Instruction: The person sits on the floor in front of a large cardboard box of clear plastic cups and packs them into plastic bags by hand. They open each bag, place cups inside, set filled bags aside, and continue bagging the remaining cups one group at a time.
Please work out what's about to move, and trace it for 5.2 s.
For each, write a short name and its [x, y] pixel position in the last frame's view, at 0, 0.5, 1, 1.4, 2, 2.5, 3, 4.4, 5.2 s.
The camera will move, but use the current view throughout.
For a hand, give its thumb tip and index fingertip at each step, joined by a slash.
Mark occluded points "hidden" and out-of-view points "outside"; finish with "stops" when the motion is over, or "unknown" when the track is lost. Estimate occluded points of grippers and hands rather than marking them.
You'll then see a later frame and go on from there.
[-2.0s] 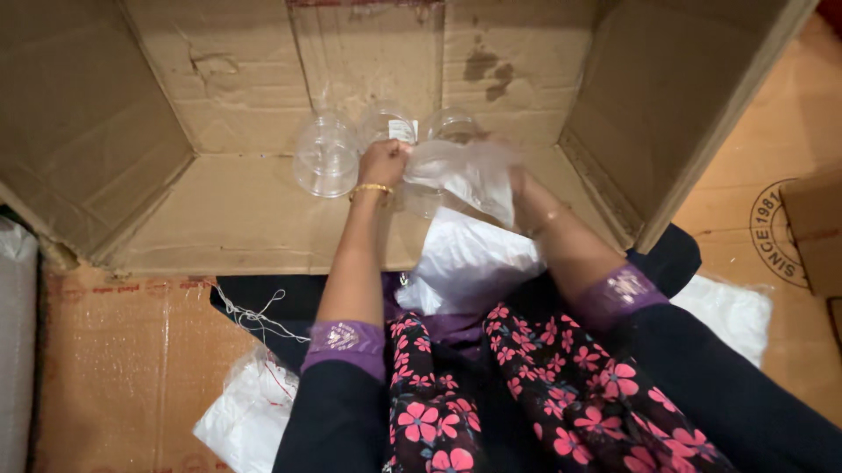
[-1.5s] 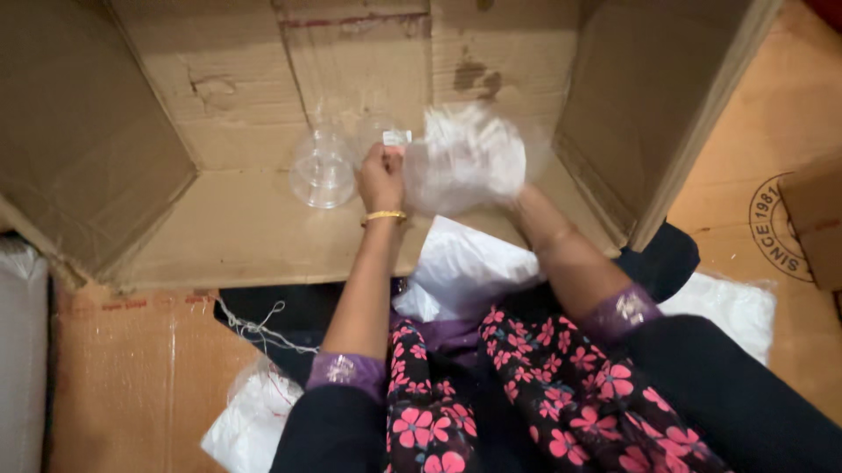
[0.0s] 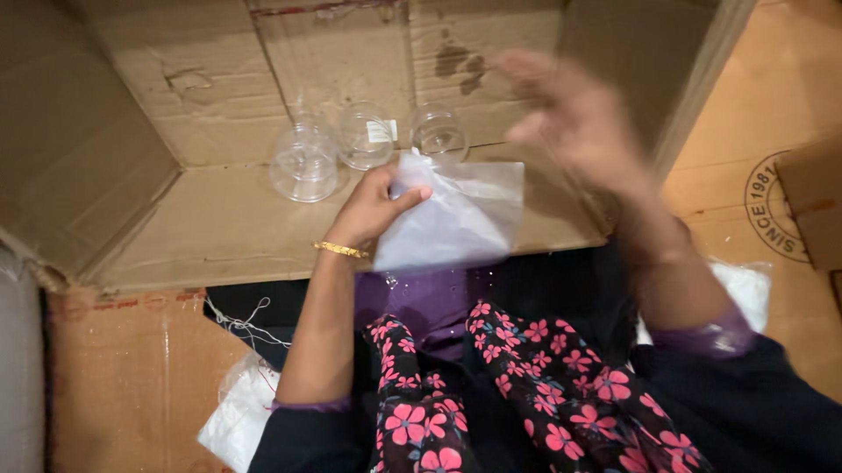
bunch of white plastic bags: [445, 217] [450, 219] [427, 239] [414, 237] [405, 245] [414, 247] [432, 229] [402, 242] [310, 236]
clear plastic cup: [438, 134] [438, 134] [438, 134] [438, 134] [438, 134] [445, 154] [807, 150] hidden hidden
clear plastic cup: [364, 135] [364, 135] [364, 135] [364, 135] [364, 135] [364, 135] [364, 135] [364, 135] [429, 160]
thin translucent plastic bag: hidden hidden [441, 190] [445, 188] [470, 184] [450, 151] [807, 142] hidden hidden
thin translucent plastic bag: hidden hidden hidden hidden hidden hidden hidden [441, 202] [446, 133]
left hand: [428, 192]/[427, 177] [428, 156]/[428, 152] [386, 155]/[394, 156] [408, 160]/[399, 160] [422, 139]/[426, 128] [433, 163]/[426, 146] [436, 150]/[437, 132] [382, 146]/[385, 150] [395, 145]/[392, 140]
right hand: [528, 132]/[540, 68] [461, 164]/[458, 169] [499, 141]/[494, 158] [495, 139]/[491, 144] [480, 130]/[477, 139] [463, 154]/[445, 143] outside/[831, 103] [510, 126]/[499, 138] [438, 157]/[433, 133]

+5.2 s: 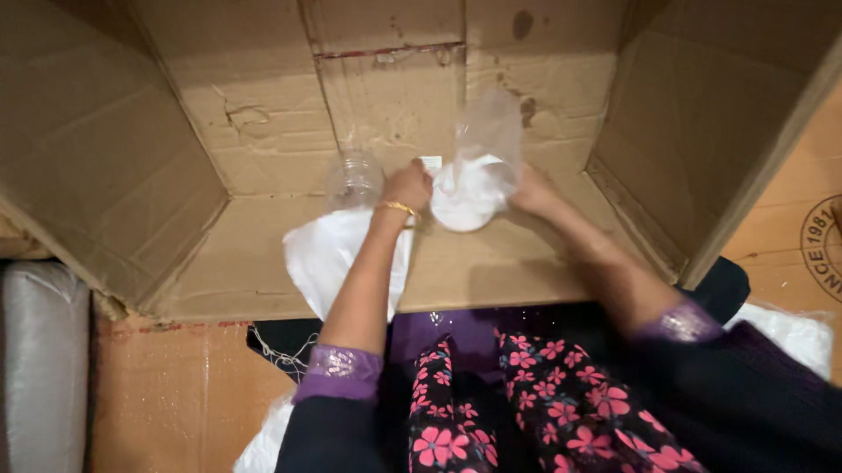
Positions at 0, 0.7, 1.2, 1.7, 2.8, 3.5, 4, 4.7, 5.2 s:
bunch of white plastic bags: [339, 260] [367, 276] [427, 258] [432, 240] [432, 252] [376, 281] [370, 298] [293, 283] [352, 273]
clear plastic cup: [466, 193] [484, 186] [841, 232] hidden hidden hidden hidden hidden hidden
clear plastic cup: [355, 188] [355, 188] [355, 188] [355, 188] [355, 188] [355, 188] [355, 188] [355, 188] [437, 212]
thin translucent plastic bag: [479, 164] [485, 171] [822, 235] hidden hidden hidden hidden hidden hidden
thin translucent plastic bag: hidden hidden hidden hidden [463, 199] [418, 229] [431, 219] [377, 217] [427, 196]
left hand: [427, 174]/[423, 167] [444, 193]/[443, 184] [459, 193]/[463, 180] [437, 164]/[447, 165] [456, 166]/[453, 174] [362, 190]/[362, 207] [376, 210]/[379, 223] [358, 192]/[357, 189] [409, 212]/[407, 203]
right hand: [472, 188]/[467, 165] [499, 179]/[479, 179] outside unknown

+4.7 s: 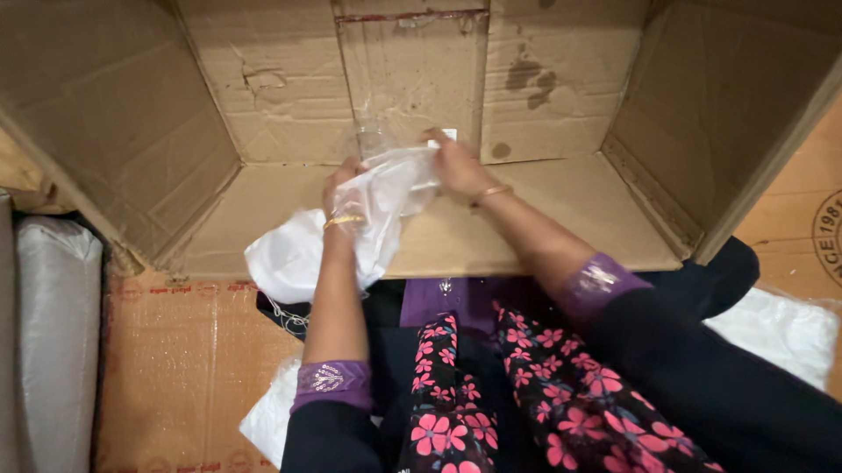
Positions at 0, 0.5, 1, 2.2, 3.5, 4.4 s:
bunch of white plastic bags: [300, 256] [358, 250] [413, 240] [425, 246] [314, 257] [385, 249]
clear plastic cup: [375, 164] [448, 187] [625, 230] hidden hidden hidden
clear plastic cup: hidden [372, 151] [372, 151] [372, 151] [372, 151] [471, 174]
thin translucent plastic bag: [385, 194] [435, 177] [579, 233] hidden hidden hidden
thin translucent plastic bag: hidden hidden hidden hidden [389, 176] [472, 176]
left hand: [367, 170]/[367, 167] [417, 193]/[415, 184] [465, 148]/[460, 147] [436, 166]/[444, 160] [347, 156]/[340, 160] [423, 152]/[426, 145]
right hand: [432, 160]/[418, 141] [461, 183]/[464, 185] [607, 160]/[574, 150] [465, 189]/[461, 184] [401, 121]/[393, 123] [458, 151]/[440, 155]

